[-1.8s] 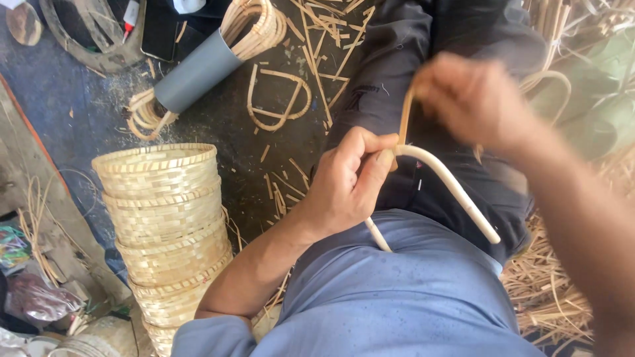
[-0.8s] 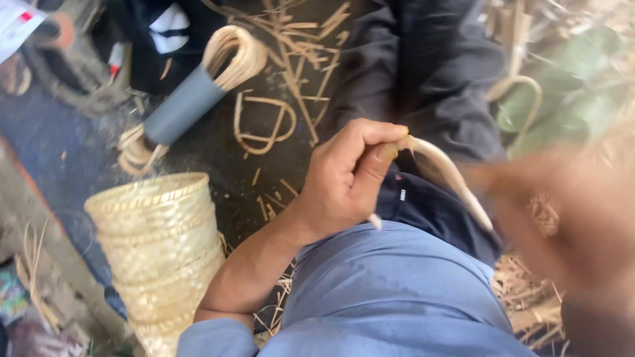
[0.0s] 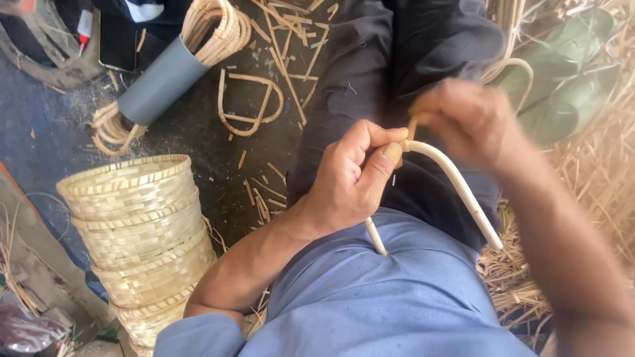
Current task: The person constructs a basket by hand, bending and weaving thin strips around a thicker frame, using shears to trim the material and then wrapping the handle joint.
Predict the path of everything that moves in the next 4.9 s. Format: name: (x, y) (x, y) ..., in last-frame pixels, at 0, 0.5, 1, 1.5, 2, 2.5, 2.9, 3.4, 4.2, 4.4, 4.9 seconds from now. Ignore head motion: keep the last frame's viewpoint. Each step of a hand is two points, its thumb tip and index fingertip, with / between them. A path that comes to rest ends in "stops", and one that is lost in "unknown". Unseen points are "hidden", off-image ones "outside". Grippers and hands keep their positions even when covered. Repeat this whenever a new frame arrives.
U-shaped rattan handle rod: (409, 146) (397, 134) (394, 147) (396, 136) (387, 134) (390, 141) (393, 142) (374, 123) (110, 15) (154, 0) (423, 109)
thin flat binding strip: (412, 127) (391, 154) (402, 158) (395, 156) (387, 161) (391, 165) (396, 129) (379, 169) (384, 75) (401, 128) (459, 171)
left hand: (396, 147)/(402, 138) (378, 135)/(386, 130) (379, 150)/(389, 140) (380, 139)/(382, 131) (372, 135)/(381, 129) (376, 143)/(383, 136) (383, 144)/(387, 134) (355, 128)/(371, 116) (103, 5)/(119, 36) (156, 14)/(156, 25) (402, 113)/(420, 89)
right hand: (423, 122)/(422, 114) (417, 205)/(401, 174) (409, 148)/(407, 156) (414, 189)/(409, 171) (397, 199)/(399, 189) (399, 181)/(388, 190) (418, 123)/(415, 110) (389, 196)/(402, 192) (574, 199)/(576, 188) (566, 211)/(573, 199) (522, 216)/(548, 183)

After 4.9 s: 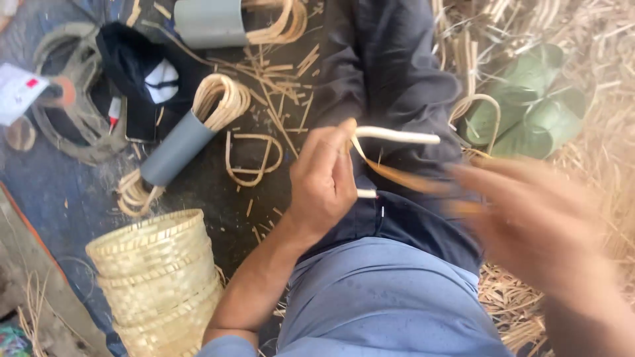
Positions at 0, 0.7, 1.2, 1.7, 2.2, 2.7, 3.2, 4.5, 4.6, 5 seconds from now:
U-shaped rattan handle rod: (357, 133) (352, 131) (364, 147) (363, 150) (365, 151) (315, 122) (316, 126) (325, 124) (323, 122) (328, 128)
thin flat binding strip: (402, 178) (370, 154) (379, 164) (378, 154) (371, 168) (364, 158) (363, 150) (373, 145) (362, 152) (363, 169)
left hand: (342, 140)/(349, 118) (340, 135)/(350, 122) (347, 151)/(361, 144) (352, 153)/(358, 141) (358, 153)/(364, 143) (308, 130)/(313, 118) (307, 132)/(313, 123) (317, 129)/(324, 120) (316, 129)/(323, 120) (320, 131)/(330, 121)
right hand: (470, 208)/(481, 175) (393, 173)/(378, 177) (394, 175)/(387, 177) (426, 155)/(416, 152) (391, 201)/(385, 178) (416, 191)/(410, 179) (415, 174)/(406, 164) (418, 174)/(419, 161) (414, 186)/(407, 166) (402, 214)/(404, 211)

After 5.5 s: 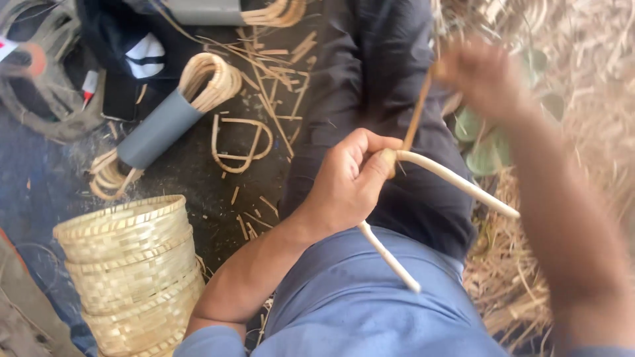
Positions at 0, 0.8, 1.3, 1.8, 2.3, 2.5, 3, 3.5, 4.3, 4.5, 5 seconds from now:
U-shaped rattan handle rod: (397, 156) (380, 140) (400, 157) (429, 148) (425, 168) (434, 164) (419, 183) (412, 165) (390, 150) (388, 150) (383, 148)
thin flat binding strip: (418, 111) (391, 169) (415, 131) (426, 176) (443, 174) (439, 170) (413, 186) (422, 158) (394, 131) (392, 121) (389, 168)
left hand: (391, 152)/(400, 146) (365, 144)/(376, 138) (393, 161)/(391, 154) (414, 154)/(423, 138) (428, 173)/(428, 149) (430, 171)/(435, 154) (405, 186)/(411, 177) (401, 166)/(409, 157) (383, 146)/(387, 146) (380, 148)/(382, 148) (376, 144)/(381, 143)
right hand: (435, 74)/(435, 73) (410, 202)/(408, 195) (463, 116)/(448, 90) (417, 204)/(420, 182) (444, 182)/(430, 183) (438, 183)/(432, 181) (435, 195)/(422, 194) (443, 178)/(453, 164) (400, 118)/(400, 124) (411, 91)/(411, 83) (399, 192)/(403, 184)

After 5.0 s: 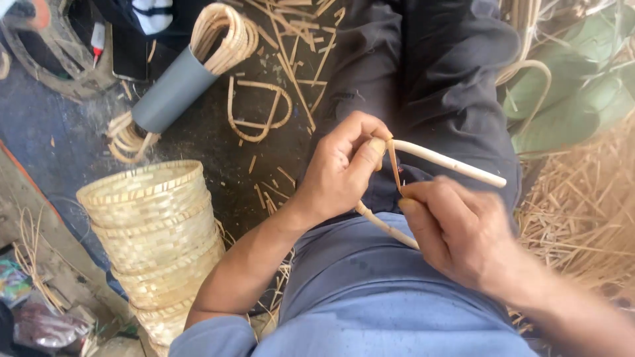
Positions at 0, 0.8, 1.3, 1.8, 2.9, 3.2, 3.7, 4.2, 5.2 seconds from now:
U-shaped rattan handle rod: (391, 145) (400, 156) (394, 126) (393, 131) (410, 143) (422, 124) (410, 132) (407, 132) (422, 169)
thin flat binding strip: (396, 171) (404, 166) (417, 157) (401, 150) (428, 147) (423, 153) (421, 152) (412, 159) (441, 177)
left hand: (384, 140)/(390, 139) (387, 152)/(398, 152) (375, 132)/(390, 123) (376, 130)/(392, 123) (401, 146)/(402, 138) (410, 130)/(416, 115) (392, 134)/(409, 125) (397, 131)/(412, 125) (417, 177)/(422, 156)
right hand: (405, 201)/(410, 193) (429, 193)/(418, 174) (440, 190)/(444, 173) (415, 180)/(407, 167) (462, 152)/(460, 143) (432, 198)/(431, 178) (431, 174)/(418, 156) (417, 187)/(412, 183) (455, 202)/(461, 196)

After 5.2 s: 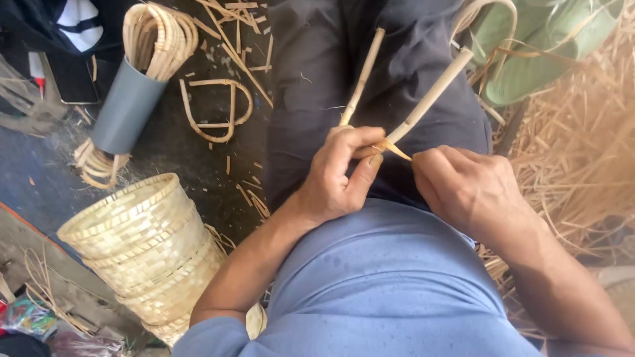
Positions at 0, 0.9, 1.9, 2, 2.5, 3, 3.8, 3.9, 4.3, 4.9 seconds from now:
U-shaped rattan handle rod: (377, 148) (369, 161) (383, 128) (367, 111) (328, 98) (322, 102) (317, 114) (319, 118) (278, 111) (375, 138)
thin flat binding strip: (399, 152) (388, 130) (424, 157) (437, 143) (451, 73) (445, 77) (432, 92) (434, 97) (314, 97) (373, 81)
shears with yellow-green handles: (510, 137) (510, 137) (510, 137) (510, 137) (510, 137) (497, 182) (472, 251) (457, 253) (498, 192) (504, 120)
left hand: (375, 157)/(374, 135) (355, 166)/(367, 155) (372, 139)/(376, 117) (355, 127)/(359, 104) (321, 110)/(322, 91) (315, 114)/(315, 95) (309, 129)/(310, 111) (312, 134)/(313, 115) (270, 117)/(273, 102) (367, 140)/(381, 133)
right hand: (418, 173)/(422, 167) (401, 116)/(391, 107) (449, 161)/(458, 153) (472, 165)/(481, 160) (497, 174)/(510, 173) (476, 191)/(499, 195) (449, 182)/(485, 129) (446, 181)/(481, 133) (468, 163)/(497, 141) (564, 123)/(569, 118)

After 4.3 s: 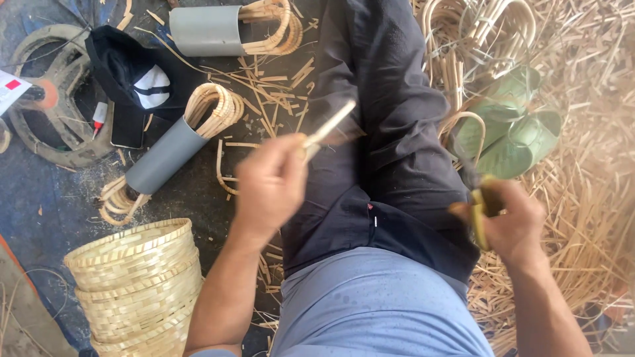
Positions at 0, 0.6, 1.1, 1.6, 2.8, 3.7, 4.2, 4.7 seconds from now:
U-shaped rattan handle rod: (306, 146) (381, 175) (397, 195) (391, 189) (387, 188) (390, 189) (392, 193) (394, 195)
thin flat binding strip: (335, 137) (380, 130) (410, 190) (422, 167) (403, 175) (401, 186) (415, 192) (420, 194)
shears with yellow-green handles: (476, 193) (478, 151) (478, 151) (478, 151) (478, 151) (478, 151) (478, 151) hidden
left hand: (299, 150)/(302, 139) (374, 176)/(385, 171) (392, 191)/(403, 187) (385, 189)/(397, 183) (383, 187)/(396, 182) (385, 189)/(398, 183) (385, 192)/(399, 186) (389, 195)/(403, 188)
right hand: (459, 207)/(482, 188) (535, 177)/(538, 173) (418, 181)/(419, 178) (436, 150)/(434, 150) (409, 184)/(407, 158) (416, 182)/(406, 168) (426, 177)/(427, 171) (441, 180)/(438, 171)

